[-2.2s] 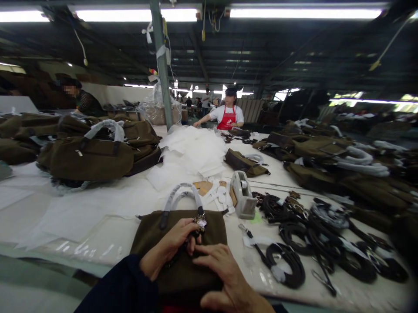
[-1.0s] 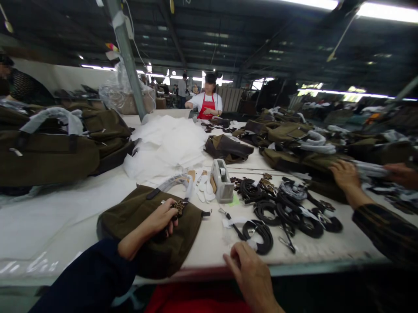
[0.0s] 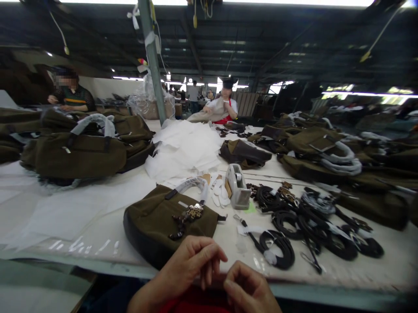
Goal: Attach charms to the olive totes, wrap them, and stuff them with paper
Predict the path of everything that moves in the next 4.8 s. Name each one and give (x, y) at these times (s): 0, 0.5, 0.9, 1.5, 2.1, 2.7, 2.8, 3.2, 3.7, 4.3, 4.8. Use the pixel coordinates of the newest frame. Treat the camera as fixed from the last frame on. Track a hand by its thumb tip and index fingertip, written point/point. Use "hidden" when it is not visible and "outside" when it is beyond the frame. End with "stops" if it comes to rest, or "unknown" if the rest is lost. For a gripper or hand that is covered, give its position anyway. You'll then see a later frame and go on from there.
metal and leather charm: (189, 217) (189, 217) (198, 211) (194, 220) (195, 219) (197, 216) (198, 217) (200, 213) (198, 215) (194, 219) (193, 220)
left hand: (220, 246)/(226, 266) (232, 268)/(229, 302) (203, 207)/(199, 203) (200, 214)/(194, 216) (201, 212)/(195, 216) (195, 204)/(196, 211) (197, 208)/(198, 208) (199, 208)/(199, 210) (201, 202)/(200, 205) (197, 214)/(195, 212) (199, 213)/(196, 213)
right hand: (227, 282)/(231, 292) (220, 243)/(215, 245) (217, 212)/(214, 213) (211, 220)/(211, 223) (210, 219)/(209, 222) (207, 211)/(205, 213) (207, 211)/(204, 212) (207, 211)/(203, 208) (204, 211)/(204, 213) (205, 212)/(203, 214) (201, 215)/(199, 211)

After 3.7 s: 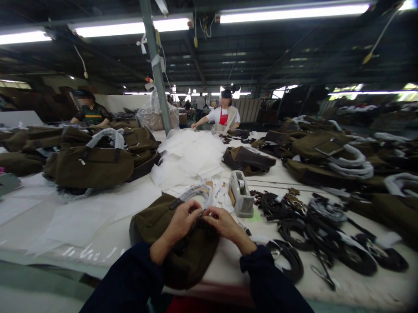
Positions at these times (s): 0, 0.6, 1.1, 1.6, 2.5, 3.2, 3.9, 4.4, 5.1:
metal and leather charm: (199, 223) (195, 227) (194, 228) (193, 229) (198, 227) (201, 231) stops
left hand: (202, 210)/(201, 213) (199, 222)/(197, 220) (200, 221)/(198, 221) (201, 216)/(199, 220) (199, 216)/(197, 221) (201, 215)/(200, 216) (199, 223)/(198, 221) (198, 221)/(200, 223) (200, 218)/(204, 216)

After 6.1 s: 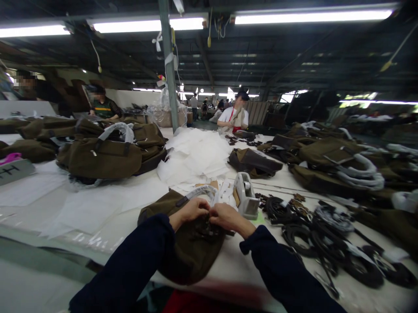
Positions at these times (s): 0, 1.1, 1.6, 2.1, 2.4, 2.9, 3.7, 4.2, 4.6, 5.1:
left hand: (211, 214)/(211, 213) (207, 209)/(204, 208) (208, 205)/(205, 206) (209, 214)/(206, 214) (209, 215)/(206, 215) (205, 212)/(204, 213) (207, 214)/(205, 216) (207, 214)/(205, 216) (208, 215)/(205, 217) (206, 222)/(202, 222)
right hand: (212, 220)/(212, 221) (210, 213)/(211, 210) (214, 211)/(219, 217) (212, 212)/(213, 214) (210, 214)/(210, 215) (207, 220)/(208, 222) (211, 212)/(211, 214) (209, 214)/(210, 215) (208, 216)/(208, 219) (220, 234)/(222, 223)

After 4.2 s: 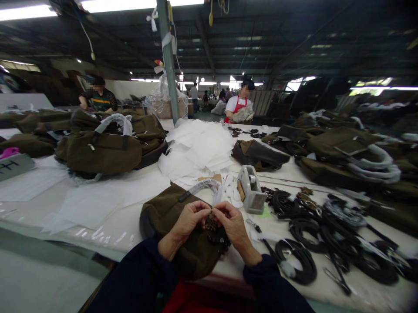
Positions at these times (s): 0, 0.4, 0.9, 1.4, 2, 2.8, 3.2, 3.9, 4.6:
metal and leather charm: (212, 224) (212, 226) (213, 226) (206, 233) (206, 235) (202, 230) (202, 230) (196, 233) (202, 225)
left hand: (211, 210)/(210, 213) (212, 211)/(210, 213) (210, 218)/(206, 218) (214, 223)/(212, 221) (215, 224)/(213, 223) (208, 223)/(202, 224) (207, 227)/(201, 228) (203, 225)/(200, 229) (203, 220)/(201, 227)
right hand: (214, 210)/(214, 212) (212, 212)/(212, 215) (225, 231)/(227, 220) (212, 230)/(212, 224) (212, 260)/(204, 253) (209, 249)/(204, 245) (218, 220)/(220, 212) (203, 225)/(202, 229) (212, 188)/(210, 190)

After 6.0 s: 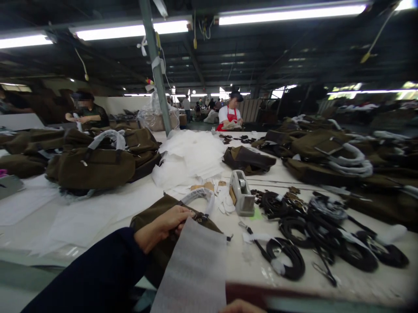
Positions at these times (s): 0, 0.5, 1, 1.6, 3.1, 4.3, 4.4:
metal and leather charm: (192, 217) (192, 217) (192, 220) (192, 234) (196, 234) (186, 237) (186, 237)
white wrapping paper sheet: hidden hidden (181, 274) (189, 266) (188, 267) (171, 258) (171, 258)
left hand: (200, 214)/(190, 223) (208, 212)/(199, 217) (205, 218)/(197, 221) (200, 231)/(194, 236) (203, 234)/(199, 236) (196, 241)/(194, 241) (194, 241)/(195, 242)

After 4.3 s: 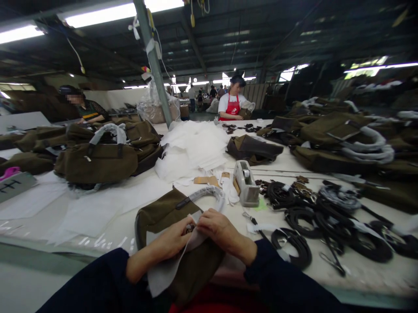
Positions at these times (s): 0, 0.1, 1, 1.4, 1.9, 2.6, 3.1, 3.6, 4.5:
metal and leather charm: (189, 229) (189, 229) (175, 234) (173, 234) (174, 234) (169, 240) stops
white wrapping paper sheet: (174, 249) (175, 248) (175, 237) (176, 236) (173, 237) (171, 239) (173, 239) (174, 239) (176, 241)
left hand: (198, 232)/(197, 232) (197, 232)/(198, 233) (194, 247)/(204, 232) (191, 246)/(202, 236) (192, 247)/(202, 239) (196, 230)/(199, 234) (198, 230)/(202, 234) (202, 241)/(207, 239) (195, 245)/(206, 241)
right hand: (198, 229)/(199, 231) (197, 228)/(199, 231) (199, 229)/(200, 229) (197, 220)/(193, 212) (200, 226)/(202, 229) (209, 230)/(203, 226) (208, 250)/(202, 232) (214, 247)/(207, 237) (223, 232)/(215, 223)

